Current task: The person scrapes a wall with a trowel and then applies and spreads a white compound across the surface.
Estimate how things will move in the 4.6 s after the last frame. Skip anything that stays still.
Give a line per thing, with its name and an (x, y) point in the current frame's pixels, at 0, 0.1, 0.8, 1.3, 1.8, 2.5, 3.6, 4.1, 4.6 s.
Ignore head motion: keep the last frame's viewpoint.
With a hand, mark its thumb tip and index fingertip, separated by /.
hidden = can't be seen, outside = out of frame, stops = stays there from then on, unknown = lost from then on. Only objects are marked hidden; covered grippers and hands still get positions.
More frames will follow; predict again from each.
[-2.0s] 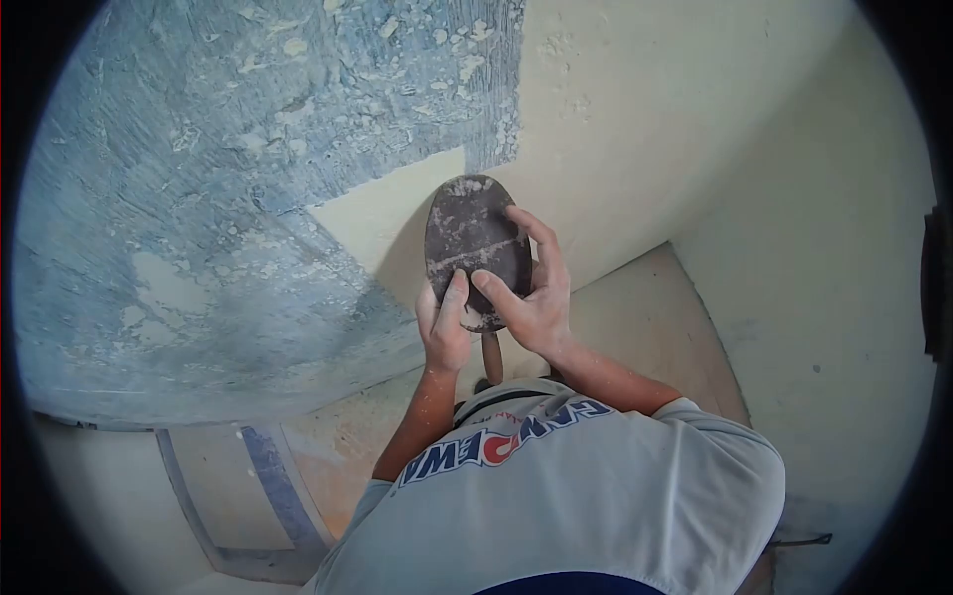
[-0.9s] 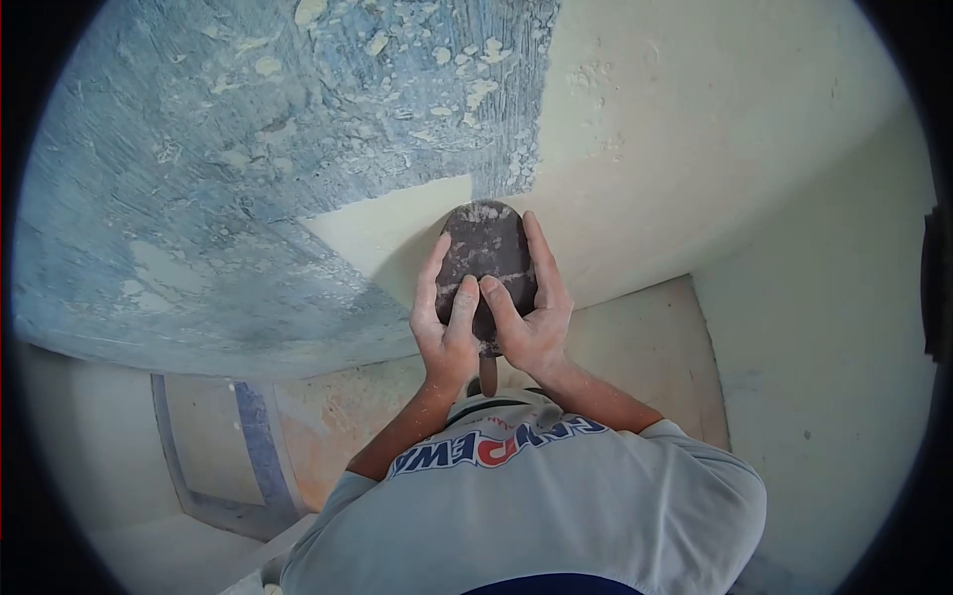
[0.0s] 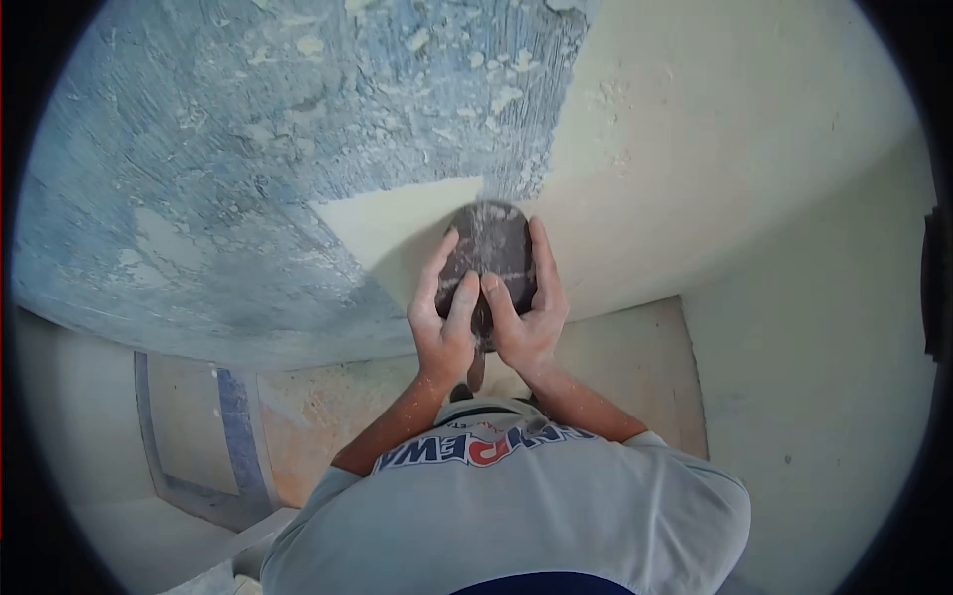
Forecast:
dark oval trowel with wooden handle: (487, 272) (488, 267) (487, 263) (490, 244) (490, 263) (476, 278) (479, 262) stops
left hand: (470, 278)/(450, 235) (470, 275)/(450, 230) (471, 271)/(451, 227) (471, 258)/(452, 213) (469, 264)/(454, 227) (455, 282)/(448, 243) (459, 269)/(455, 239) (457, 267)/(453, 236) (458, 262)/(453, 231)
right hand: (497, 280)/(543, 224) (497, 272)/(543, 216) (497, 275)/(544, 218) (499, 259)/(548, 201) (495, 267)/(541, 215) (480, 288)/(529, 239) (488, 271)/(525, 222) stops

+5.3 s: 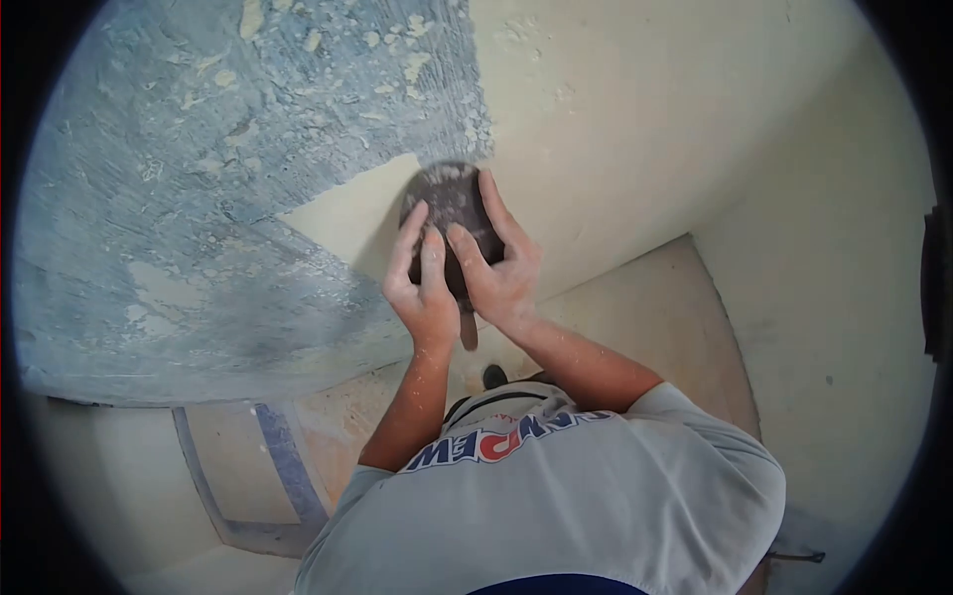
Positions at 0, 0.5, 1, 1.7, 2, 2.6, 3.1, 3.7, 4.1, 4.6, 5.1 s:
left hand: (429, 236)/(420, 209) (440, 249)/(430, 224) (432, 250)/(426, 226) (423, 238)/(420, 219) (421, 233)/(420, 213) (420, 234)/(419, 214) (424, 237)/(423, 219) (432, 237)/(432, 221) (441, 227)/(445, 212) (429, 252)/(431, 236) (422, 241)/(424, 227)
right hand: (463, 232)/(489, 174) (467, 247)/(494, 194) (459, 249)/(483, 192) (451, 232)/(479, 175) (451, 228)/(480, 170) (449, 236)/(482, 182) (451, 233)/(481, 181) (457, 227)/(488, 177) (468, 221)/(498, 168) (453, 250)/(477, 191) (446, 236)/(471, 179)

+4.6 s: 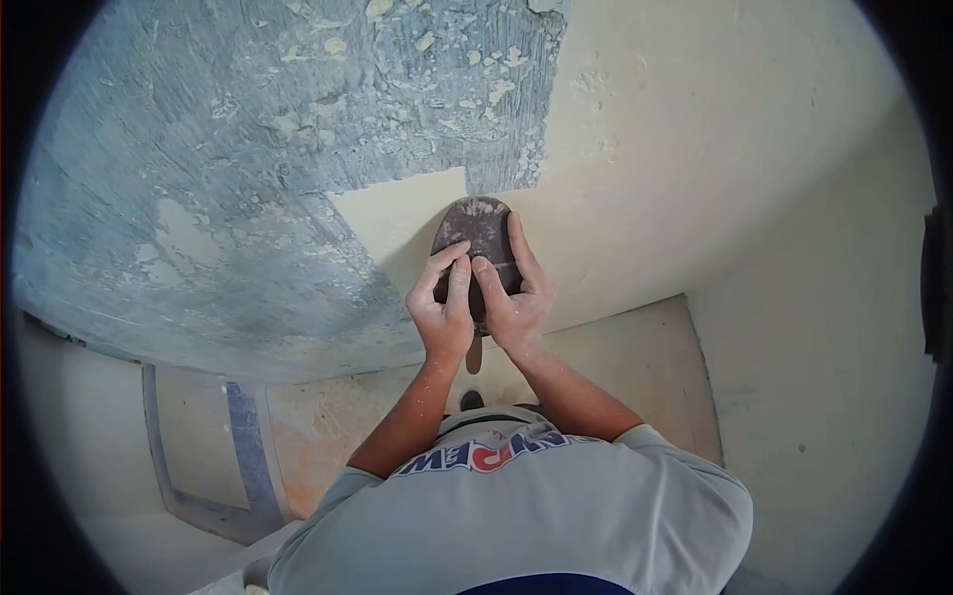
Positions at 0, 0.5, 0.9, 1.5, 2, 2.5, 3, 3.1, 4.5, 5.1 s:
dark oval trowel with wooden handle: (478, 259) (472, 246) (471, 256) (467, 227) (467, 253) (463, 228) (466, 242) (466, 225) (472, 273) (470, 272)
left hand: (461, 262)/(464, 248) (456, 251)/(460, 239) (456, 256)/(459, 247) (451, 234)/(454, 224) (452, 250)/(454, 238) (446, 234)/(450, 220) (447, 242)/(451, 228) (445, 224)/(449, 210) (459, 285)/(452, 264) (456, 306)/(450, 292)
right hand: (483, 264)/(515, 216) (480, 250)/(512, 204) (478, 256)/(510, 213) (473, 233)/(507, 186) (474, 251)/(507, 205) (472, 231)/(506, 182) (475, 243)/(508, 195) (474, 229)/(509, 179) (480, 302)/(485, 272) (480, 300)/(485, 272)

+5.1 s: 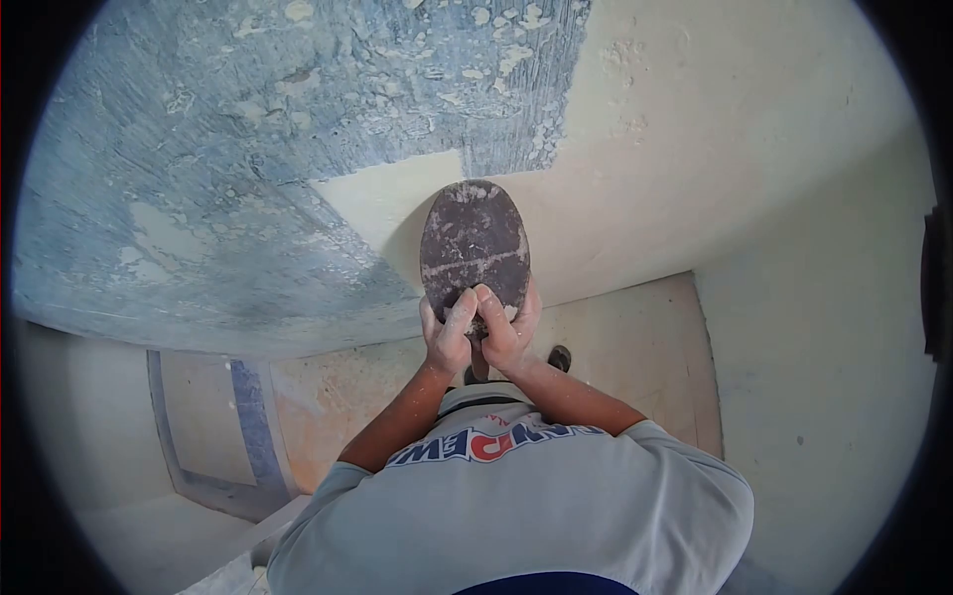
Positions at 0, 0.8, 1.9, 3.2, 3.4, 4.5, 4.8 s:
dark oval trowel with wooden handle: (475, 260) (474, 247) (471, 235) (467, 238) (466, 257) (477, 255) (475, 245)
left hand: (460, 296)/(453, 280) (456, 293)/(446, 271) (454, 286)/(444, 264) (438, 263)/(452, 260) (441, 274)/(454, 275) (449, 274)/(460, 273) (450, 265)/(465, 264)
right hand: (485, 293)/(491, 261) (480, 282)/(479, 265) (473, 272)/(474, 254) (464, 273)/(466, 256) (469, 285)/(472, 269) (481, 284)/(482, 268) (481, 276)/(481, 259)

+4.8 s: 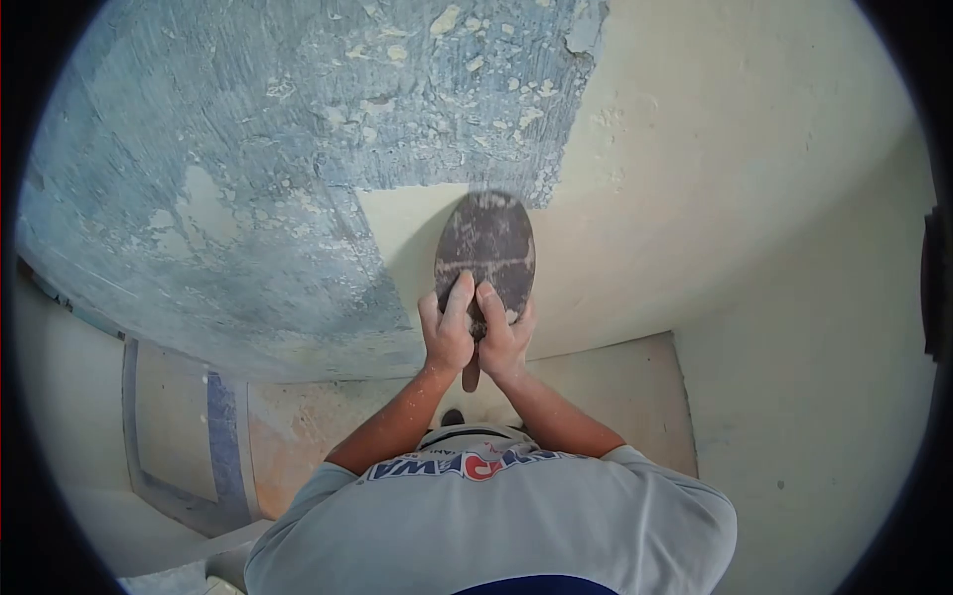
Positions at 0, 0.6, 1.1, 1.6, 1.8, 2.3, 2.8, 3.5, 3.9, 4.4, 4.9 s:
dark oval trowel with wooden handle: (484, 266) (483, 278) (651, 289) (689, 309) (667, 312) (642, 304) (470, 304) (474, 282) (473, 282) (473, 275) (473, 266)
left hand: (462, 280)/(473, 282) (458, 283)/(470, 275) (447, 210)/(384, 188) (549, 228)/(535, 183) (611, 315)/(622, 281) (522, 376)/(524, 359) (443, 348)/(459, 314) (455, 305)/(455, 283) (452, 307)/(453, 285) (453, 304)/(451, 280) (452, 296)/(445, 268)
right hand: (487, 291)/(487, 279) (485, 295)/(485, 284) (658, 302)/(650, 299) (696, 318)/(690, 315) (670, 327)/(666, 321) (636, 329)/(636, 319) (472, 333)/(496, 297) (482, 311)/(492, 277) (482, 308)/(493, 276) (481, 303)/(493, 271) (477, 300)/(492, 264)

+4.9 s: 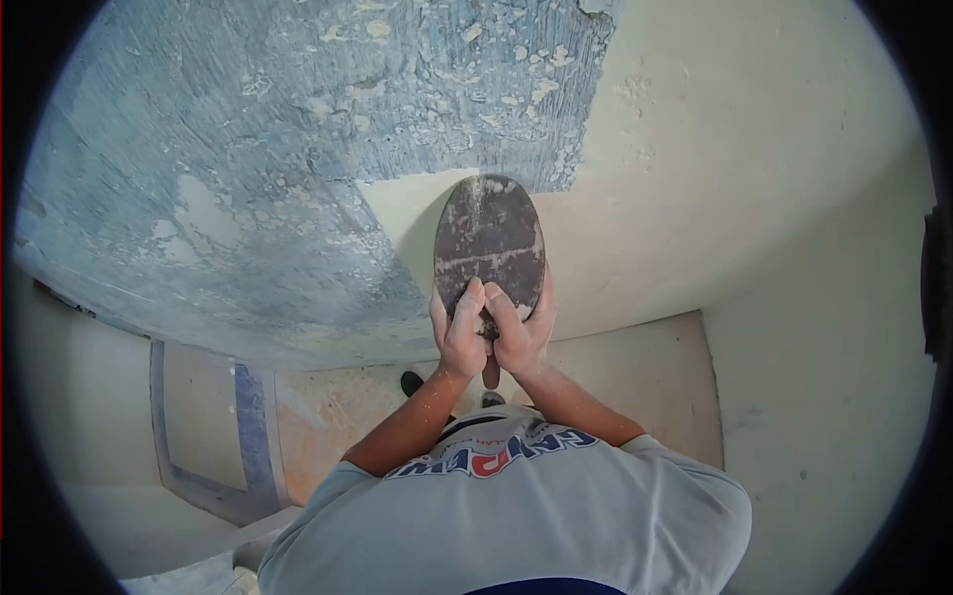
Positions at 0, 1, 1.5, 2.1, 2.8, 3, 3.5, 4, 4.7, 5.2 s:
left hand: (468, 290)/(461, 259) (463, 283)/(461, 260) (462, 293)/(462, 274) (462, 300)/(457, 280) (463, 289)/(463, 267) (459, 283)/(455, 260) (462, 285)/(458, 262) (456, 278)/(457, 256) (472, 285)/(460, 256) (468, 282)/(465, 261)
right hand: (495, 295)/(511, 254) (491, 290)/(506, 258) (485, 296)/(498, 268) (484, 302)/(493, 277) (484, 295)/(493, 271) (485, 285)/(497, 259) (481, 289)/(494, 263) (480, 277)/(492, 250) (491, 283)/(502, 262) (493, 283)/(502, 261)

